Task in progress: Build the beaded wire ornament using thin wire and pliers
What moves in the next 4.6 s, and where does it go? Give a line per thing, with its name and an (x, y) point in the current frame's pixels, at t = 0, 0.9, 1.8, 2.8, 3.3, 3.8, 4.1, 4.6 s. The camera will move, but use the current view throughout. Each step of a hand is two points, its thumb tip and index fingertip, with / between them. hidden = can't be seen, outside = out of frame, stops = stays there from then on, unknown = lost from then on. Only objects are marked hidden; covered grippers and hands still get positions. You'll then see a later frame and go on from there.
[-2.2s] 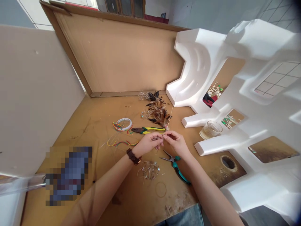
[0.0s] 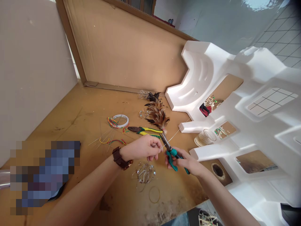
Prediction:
teal-handled needle-nose pliers: (172, 153) (171, 153) (171, 153) (172, 151) (167, 160) (166, 160) (166, 160) (177, 159)
thin pale wire: (166, 144) (164, 146) (163, 147) (162, 146) (166, 142) (166, 142) (165, 143) (154, 133)
left hand: (162, 152)/(162, 152) (161, 152)/(162, 153) (161, 151)/(161, 154) (161, 148)/(158, 150) (166, 143)/(166, 145) (167, 144)/(165, 147) (167, 145)/(165, 147) (155, 135)/(156, 135)
right hand: (173, 164)/(169, 159) (172, 164)/(169, 158) (172, 163)/(169, 160) (176, 158)/(176, 157) (173, 167)/(174, 163) (172, 166)/(173, 162) (173, 165)/(173, 161) (184, 165)/(184, 162)

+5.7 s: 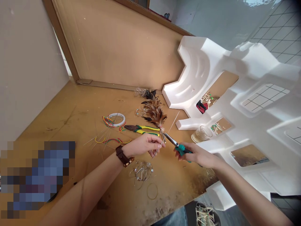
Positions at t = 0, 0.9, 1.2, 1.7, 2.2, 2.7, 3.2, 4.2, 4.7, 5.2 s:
teal-handled needle-nose pliers: (180, 148) (177, 149) (176, 149) (176, 150) (176, 149) (175, 148) (173, 149) (166, 154) (179, 156) (183, 147)
thin pale wire: (164, 142) (164, 148) (164, 150) (164, 150) (164, 150) (162, 152) (159, 140) (159, 136) (154, 139) (155, 142)
left hand: (164, 147)/(165, 148) (167, 152)/(168, 155) (167, 153)/(168, 155) (166, 152)/(168, 156) (166, 153)/(167, 157) (166, 152)/(166, 156) (163, 140)/(163, 141) (161, 135)/(161, 136) (156, 142)/(154, 143) (160, 141)/(158, 140)
right hand: (182, 158)/(175, 155) (181, 158)/(175, 158) (180, 159)/(176, 159) (179, 158)/(174, 158) (177, 156)/(176, 156) (177, 153)/(177, 154) (177, 154)/(177, 152) (172, 159)/(172, 155) (185, 161)/(184, 158) (184, 154)/(180, 153)

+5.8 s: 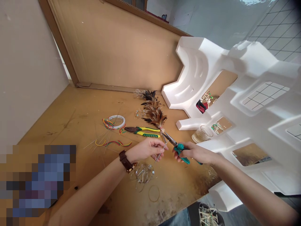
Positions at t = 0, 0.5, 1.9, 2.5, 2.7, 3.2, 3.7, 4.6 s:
teal-handled needle-nose pliers: (178, 148) (177, 149) (177, 148) (176, 150) (176, 148) (169, 151) (164, 148) (167, 145)
thin pale wire: (161, 153) (161, 155) (163, 154) (162, 154) (162, 153) (159, 143) (154, 138) (153, 140)
left hand: (168, 151)/(168, 151) (168, 153)/(169, 153) (168, 155)/(169, 156) (167, 155)/(168, 157) (167, 154)/(167, 156) (163, 144)/(164, 143) (157, 137)/(156, 136) (156, 138)/(155, 137)
right hand: (180, 156)/(176, 156) (178, 156)/(175, 156) (179, 155)/(178, 155) (178, 155)/(179, 156) (178, 152)/(178, 151) (171, 155)/(173, 152) (163, 152)/(165, 145) (154, 144)/(153, 145)

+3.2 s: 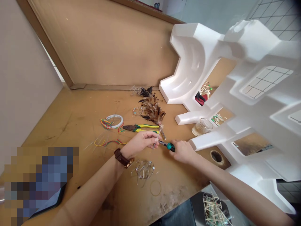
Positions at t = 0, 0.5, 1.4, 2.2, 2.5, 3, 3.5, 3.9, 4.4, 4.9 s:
thin pale wire: (157, 139) (151, 135) (152, 137) (153, 135) (152, 135) (155, 140) (156, 138) (155, 138) (156, 137) (158, 136)
left hand: (160, 140)/(162, 139) (155, 133)/(154, 133) (154, 135)/(153, 133) (151, 135)/(151, 129) (148, 133)/(151, 130) (152, 141)/(151, 143) (156, 138)/(154, 140) (157, 137)/(153, 139) (157, 134)/(155, 136) (159, 135)/(157, 136)
right hand: (171, 150)/(173, 147) (163, 147)/(164, 140) (153, 141)/(152, 142) (155, 138)/(156, 141) (157, 140)/(156, 141) (156, 141)/(156, 144) (157, 139)/(157, 139) (157, 138)/(157, 138) (159, 136)/(159, 136) (158, 137)/(160, 135)

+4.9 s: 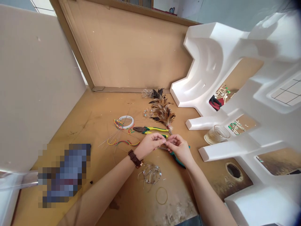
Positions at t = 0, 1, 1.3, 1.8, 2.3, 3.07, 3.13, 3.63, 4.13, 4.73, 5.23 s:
teal-handled needle-nose pliers: (174, 154) (175, 155) (187, 145) (190, 144) (191, 147) (191, 149) (191, 150) (191, 148) (200, 148) (187, 156) (184, 154)
thin pale wire: (166, 141) (162, 138) (161, 140) (162, 142) (163, 143) (163, 146) (163, 145) (163, 140) (163, 140) (159, 146) (158, 147)
left hand: (167, 140)/(165, 141) (163, 138)/(160, 139) (162, 139)/(159, 140) (162, 141)/(158, 143) (163, 142)/(159, 143) (164, 144)/(157, 145) unknown
right hand: (166, 143)/(168, 140) (181, 158)/(179, 151) (194, 151)/(190, 140) (198, 141)/(193, 133) (199, 142)/(194, 135) (200, 142)/(194, 137) (200, 142)/(194, 137) (202, 146)/(196, 142) (211, 150)/(205, 148) (201, 150)/(190, 142) (197, 147)/(188, 140)

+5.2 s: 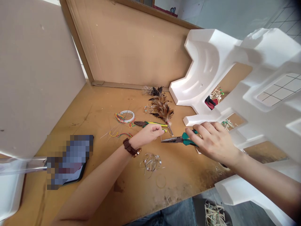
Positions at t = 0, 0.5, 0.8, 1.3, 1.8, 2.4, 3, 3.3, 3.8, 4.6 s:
teal-handled needle-nose pliers: (185, 139) (184, 140) (184, 140) (184, 141) (184, 142) (176, 149) stops
thin pale wire: (161, 136) (161, 136) (161, 136) (162, 136) (162, 130) (163, 138) (165, 140) (163, 137) (161, 139) (153, 149)
left hand: (167, 131)/(160, 136) (168, 132)/(160, 137) (167, 133)/(159, 137) (167, 133)/(159, 137) (165, 129)/(160, 134) (166, 136)/(161, 141) (166, 141)/(161, 145) (157, 156)/(159, 148) (155, 152)/(154, 151) (149, 152)/(150, 152)
right hand: (195, 136)/(187, 130) (194, 136)/(188, 132) (194, 136)/(187, 132) (192, 140)/(187, 135) (188, 148)/(183, 138) (176, 153)/(177, 144) (167, 140)/(164, 143) (168, 136)/(165, 138) (165, 138)/(164, 138) (156, 150)/(154, 153)

